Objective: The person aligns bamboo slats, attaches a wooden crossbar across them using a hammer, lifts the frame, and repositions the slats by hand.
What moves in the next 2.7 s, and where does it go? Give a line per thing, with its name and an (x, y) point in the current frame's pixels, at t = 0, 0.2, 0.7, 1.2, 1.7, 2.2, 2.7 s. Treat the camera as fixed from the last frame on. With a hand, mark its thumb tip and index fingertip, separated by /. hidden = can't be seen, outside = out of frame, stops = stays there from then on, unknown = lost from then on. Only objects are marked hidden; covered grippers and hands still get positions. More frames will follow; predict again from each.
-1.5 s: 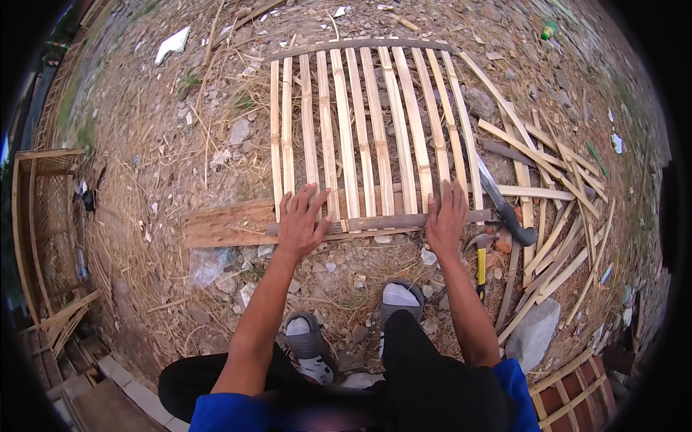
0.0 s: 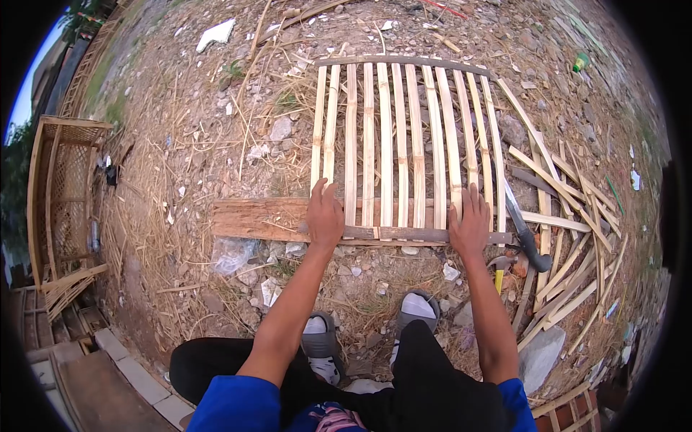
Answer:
left hand: (332, 203)/(332, 187) (337, 199)/(337, 182) (333, 201)/(336, 184) (345, 197)/(341, 179) stops

